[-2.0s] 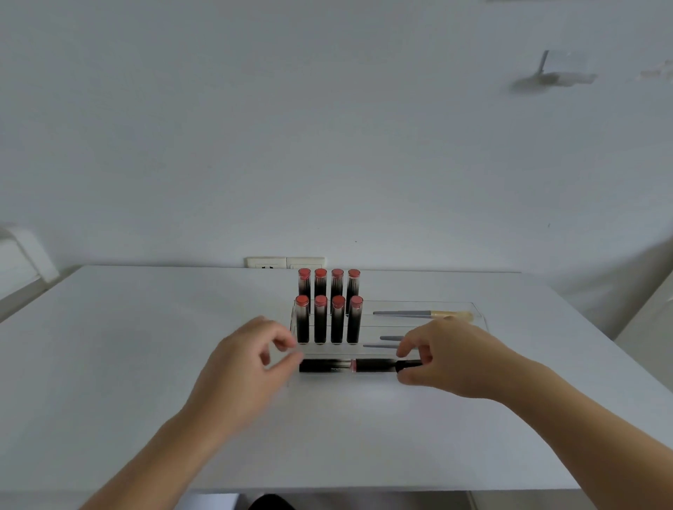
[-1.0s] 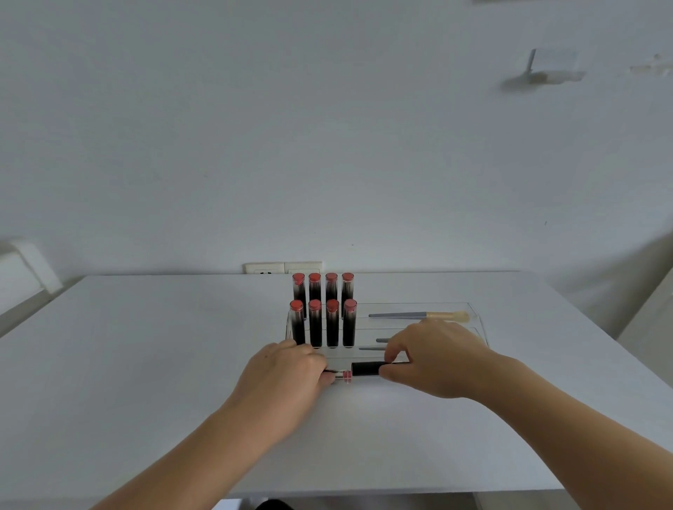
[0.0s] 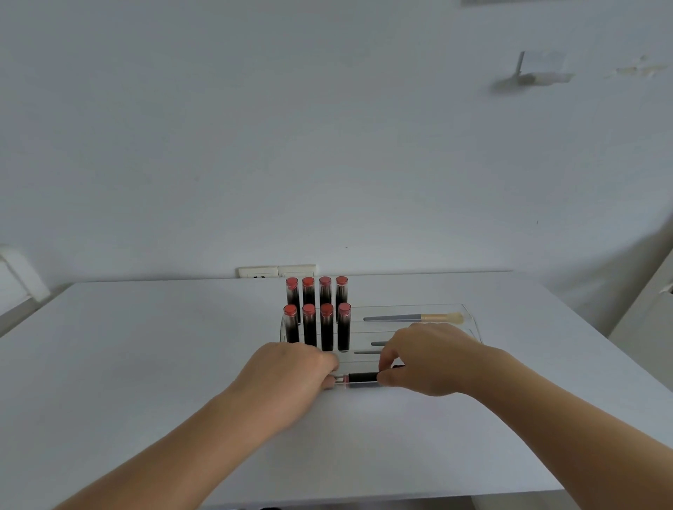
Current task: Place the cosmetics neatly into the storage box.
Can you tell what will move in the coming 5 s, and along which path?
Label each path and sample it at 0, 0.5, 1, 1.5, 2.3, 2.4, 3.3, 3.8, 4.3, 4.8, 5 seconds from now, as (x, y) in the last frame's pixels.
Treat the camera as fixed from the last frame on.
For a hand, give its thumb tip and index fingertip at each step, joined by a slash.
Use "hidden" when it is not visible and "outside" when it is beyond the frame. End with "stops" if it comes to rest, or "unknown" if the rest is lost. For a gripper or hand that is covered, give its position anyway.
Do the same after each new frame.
black lipstick with red cap: (338, 380) (341, 380) hidden hidden hidden hidden (292, 364) stops
black lipstick with red cap: (368, 379) (368, 378) (370, 379) (370, 379) (378, 379) (378, 379) (380, 378) (383, 378) stops
left hand: (328, 368)/(320, 373) (305, 364)/(328, 370) (330, 369)/(338, 368) (308, 360)/(326, 366) (320, 368)/(336, 374) (330, 370)/(339, 375) (297, 360)/(293, 345) (301, 358)/(300, 341) (305, 374)/(292, 349) (381, 395)/(373, 354) (380, 392)/(370, 347)
right hand: (373, 369)/(377, 367) (377, 374)/(382, 374) (379, 375)/(385, 373) (377, 372)/(381, 369) (382, 372)/(407, 370) (382, 372)/(407, 370) (384, 370)/(404, 371) (405, 363)/(422, 372) (400, 373)/(406, 375) (403, 378)/(415, 374) (408, 382)/(420, 377)

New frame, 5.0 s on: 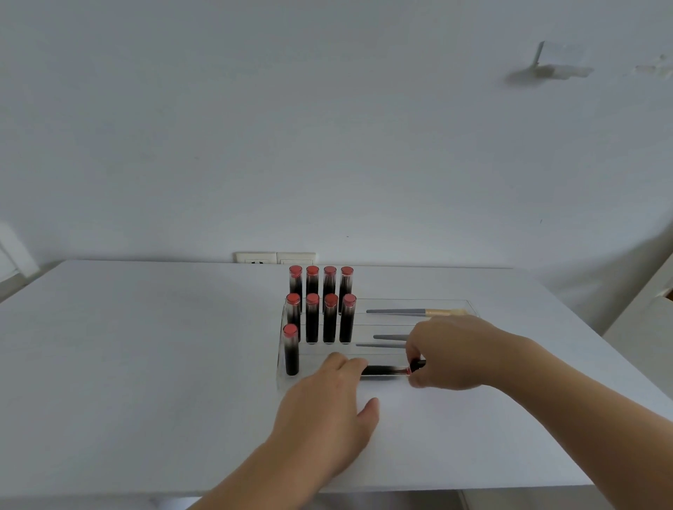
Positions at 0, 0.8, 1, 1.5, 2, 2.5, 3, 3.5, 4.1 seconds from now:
black lipstick with red cap: (386, 370) (383, 370) (377, 366) (363, 355) (349, 351) (318, 351) stops
left hand: (380, 383)/(371, 338) (375, 374)/(365, 336) (374, 371)/(363, 334) (367, 362)/(361, 357) (318, 376)/(303, 376) (298, 367)/(287, 334) (299, 372)/(293, 340) stops
right hand: (407, 374)/(418, 371) (405, 376)/(434, 367) (399, 361)/(423, 365) (360, 340)/(372, 341) (350, 354)/(350, 352) (318, 347)/(319, 344) (315, 354)/(317, 347) (309, 355)/(316, 345) (310, 357)/(316, 344)

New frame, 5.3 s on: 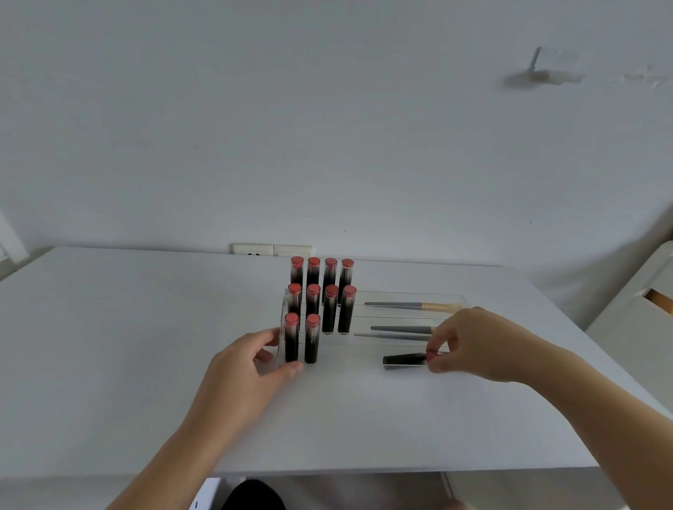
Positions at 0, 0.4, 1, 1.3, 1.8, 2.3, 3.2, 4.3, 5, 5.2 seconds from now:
black lipstick with red cap: (440, 355) (399, 336) (331, 341) stops
black lipstick with red cap: (407, 360) (407, 360) (407, 360) (407, 360) (407, 360) (407, 360) (390, 360) (397, 355) (360, 341) (356, 339)
right hand: (424, 365)/(429, 360) (392, 319)/(393, 317) (327, 328)/(333, 336) (329, 341)/(329, 330) (329, 348)/(330, 336) (329, 348)/(332, 331) (385, 340)/(438, 361) (402, 344)/(438, 352) (362, 348)/(351, 319) (356, 346)/(350, 325)

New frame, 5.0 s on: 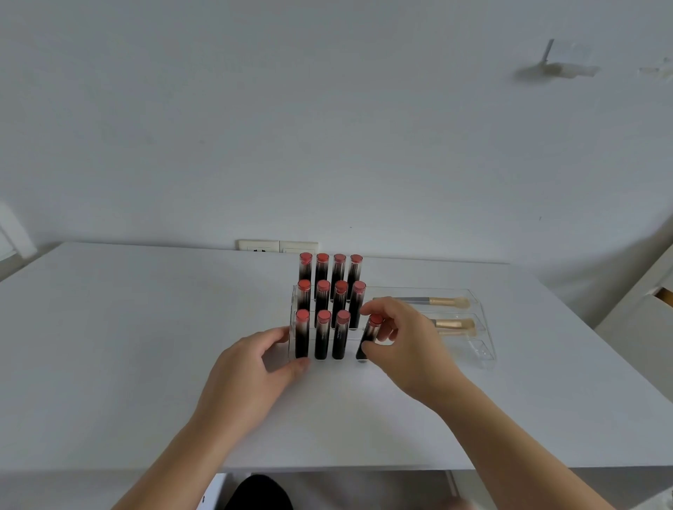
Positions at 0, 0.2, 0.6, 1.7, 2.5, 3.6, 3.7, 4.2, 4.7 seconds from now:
large gray-handled makeup brush: (445, 323) (445, 323) (445, 323) (445, 323) (445, 323) (428, 317) (427, 318) (422, 320) (423, 323)
left hand: (305, 358)/(295, 326) (304, 358)/(296, 327) (305, 359)/(294, 326) (306, 359)/(295, 325) (308, 360)/(299, 327) (309, 361)/(305, 335) (309, 361)/(305, 337) (307, 361)/(306, 330) (305, 360)/(300, 328)
right hand: (370, 345)/(359, 315) (364, 343)/(358, 322) (354, 341)/(353, 327) (402, 332)/(402, 321) (433, 333)/(429, 330) (435, 334)/(434, 330) stops

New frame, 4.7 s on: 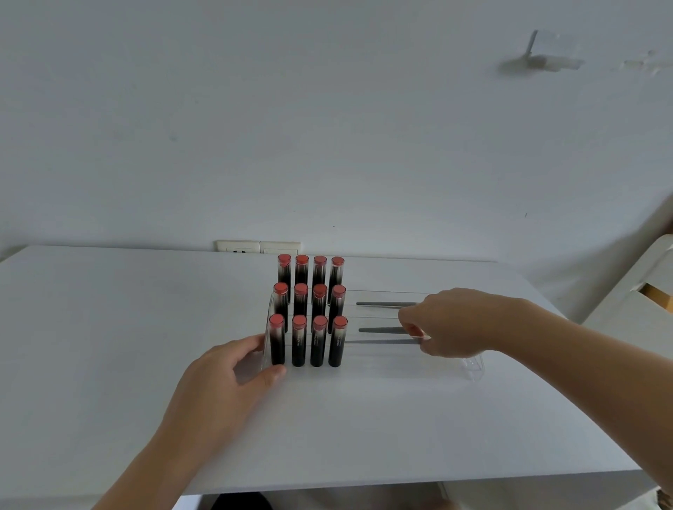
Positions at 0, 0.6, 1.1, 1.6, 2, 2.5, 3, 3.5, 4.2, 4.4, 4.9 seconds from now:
large gray-handled makeup brush: (400, 330) (410, 336) (414, 333) (422, 326) (421, 355) (423, 370) stops
medium gray-handled makeup brush: (397, 304) (397, 304) (397, 304) (397, 304) (397, 304) (397, 304) (397, 304) (397, 304) (402, 307) (403, 308) (412, 297)
left hand: (280, 368)/(276, 334) (285, 369)/(282, 345) (284, 369)/(281, 341) (283, 368)/(280, 343) (285, 369)/(282, 345) (287, 367)/(286, 341) (277, 367)/(278, 336) (267, 364)/(269, 340) (269, 367)/(263, 341) (268, 367)/(265, 335) (270, 364)/(266, 334)
right hand: (419, 334)/(417, 333) (412, 337)/(408, 330) (415, 341)/(416, 327) (416, 331)/(424, 324) (415, 353)/(410, 348) (430, 348)/(430, 356) (474, 340)/(463, 339) (469, 329)/(464, 327) (409, 301)/(402, 298) (409, 302)/(402, 305) (417, 303)/(420, 301)

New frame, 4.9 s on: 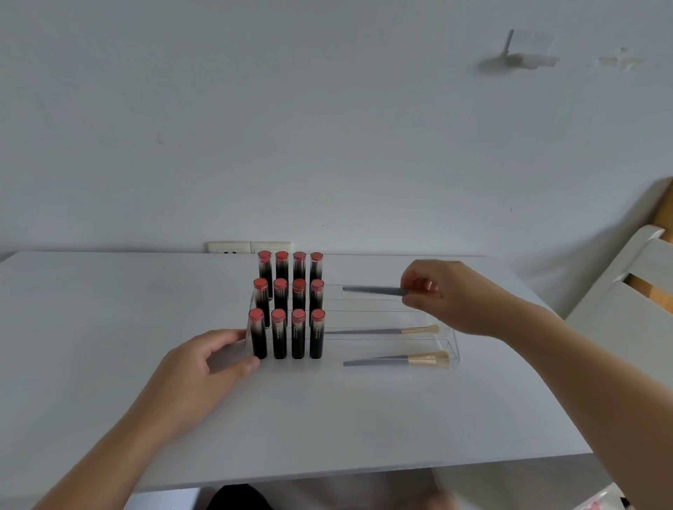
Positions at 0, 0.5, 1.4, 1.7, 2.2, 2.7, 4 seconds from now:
medium gray-handled makeup brush: (394, 291) (391, 326) (391, 320) (399, 286) (391, 287) (398, 302) (385, 321)
thin gray-handled makeup brush: (383, 331) (383, 331) (388, 326) (391, 291) (382, 290) (379, 300) (375, 293)
right hand: (403, 297)/(405, 295) (401, 328)/(405, 326) (398, 329)/(407, 331) (400, 299)/(404, 303) (395, 292)/(396, 297) (402, 310)/(403, 310) (440, 315)/(428, 314)

